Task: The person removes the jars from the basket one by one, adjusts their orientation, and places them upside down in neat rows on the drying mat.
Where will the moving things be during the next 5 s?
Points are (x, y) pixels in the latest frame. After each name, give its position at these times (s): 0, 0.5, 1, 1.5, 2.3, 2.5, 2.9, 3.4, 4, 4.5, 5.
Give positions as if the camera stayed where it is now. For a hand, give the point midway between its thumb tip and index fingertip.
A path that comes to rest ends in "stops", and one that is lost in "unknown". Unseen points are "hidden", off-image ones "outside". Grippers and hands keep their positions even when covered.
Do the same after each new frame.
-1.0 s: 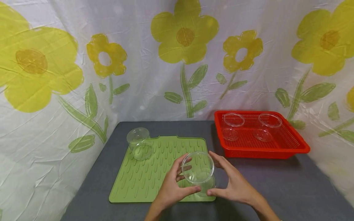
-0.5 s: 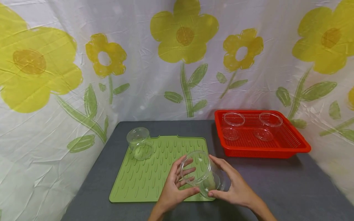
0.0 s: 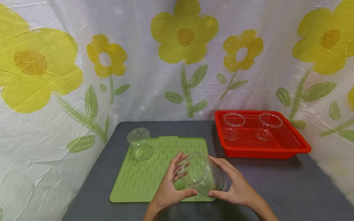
clear plastic jar: (202, 176) (199, 179) (198, 180) (203, 179) (200, 180) (199, 180) (199, 180) (197, 178) (193, 172) (188, 170) (190, 157)
left hand: (187, 169) (195, 173) (189, 173) (184, 172) (196, 180) (197, 183) (197, 182) (192, 179) (185, 172) (178, 171) (154, 169)
right hand: (204, 174) (200, 180) (202, 178) (209, 173) (202, 174) (200, 175) (198, 176) (198, 172) (196, 168) (191, 164) (191, 151)

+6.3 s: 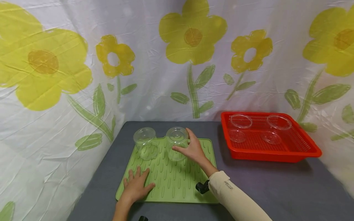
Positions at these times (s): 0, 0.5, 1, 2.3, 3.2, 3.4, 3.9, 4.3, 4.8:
right hand: (177, 137) (175, 137) (175, 138) (195, 129) (236, 115) (239, 116) (240, 121) stops

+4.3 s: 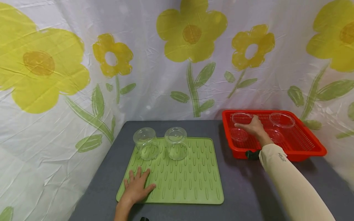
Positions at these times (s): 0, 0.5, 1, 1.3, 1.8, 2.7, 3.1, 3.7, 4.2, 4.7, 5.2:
clear plastic jar: (241, 127) (242, 126) (243, 122) (244, 122) (242, 120) (223, 138) (209, 153) (200, 167) (200, 170) stops
right hand: (241, 120) (242, 118) (243, 114) (244, 114) (242, 111) (222, 130) (207, 145) (198, 160) (197, 163) (198, 164) (200, 168)

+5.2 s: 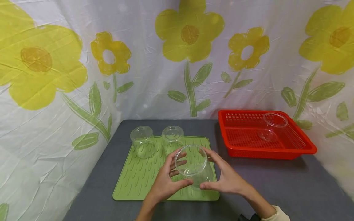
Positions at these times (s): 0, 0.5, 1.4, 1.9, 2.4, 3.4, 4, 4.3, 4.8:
clear plastic jar: (195, 168) (196, 169) (194, 174) (194, 175) (199, 174) (198, 175) (199, 175) (198, 172) (199, 168)
left hand: (183, 163) (183, 164) (189, 169) (190, 170) (181, 165) (195, 174) (198, 175) (195, 170) (192, 169)
right hand: (197, 165) (196, 166) (193, 175) (193, 176) (204, 168) (199, 167) (197, 168) (200, 166) (200, 164)

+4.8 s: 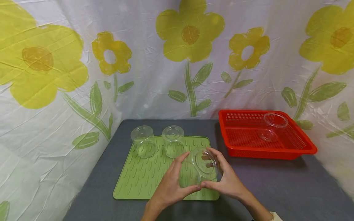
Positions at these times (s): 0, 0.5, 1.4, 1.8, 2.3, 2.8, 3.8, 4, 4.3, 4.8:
clear plastic jar: (199, 168) (210, 152) (200, 144) stops
left hand: (192, 168) (170, 166) (141, 177) (142, 179) unknown
right hand: (200, 164) (209, 147) (199, 137) (200, 135) unknown

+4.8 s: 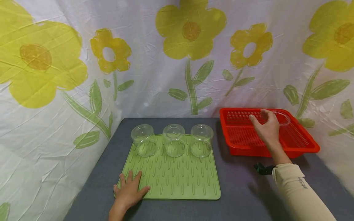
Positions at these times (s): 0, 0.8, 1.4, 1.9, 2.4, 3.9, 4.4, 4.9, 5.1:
clear plastic jar: (275, 125) (275, 125) (275, 125) (274, 125) (273, 126) (270, 122) (265, 118) (262, 119) (260, 118)
right hand: (252, 113) (279, 112) (281, 119) (279, 120) (278, 119) (270, 113) (263, 112) (265, 110) (262, 109)

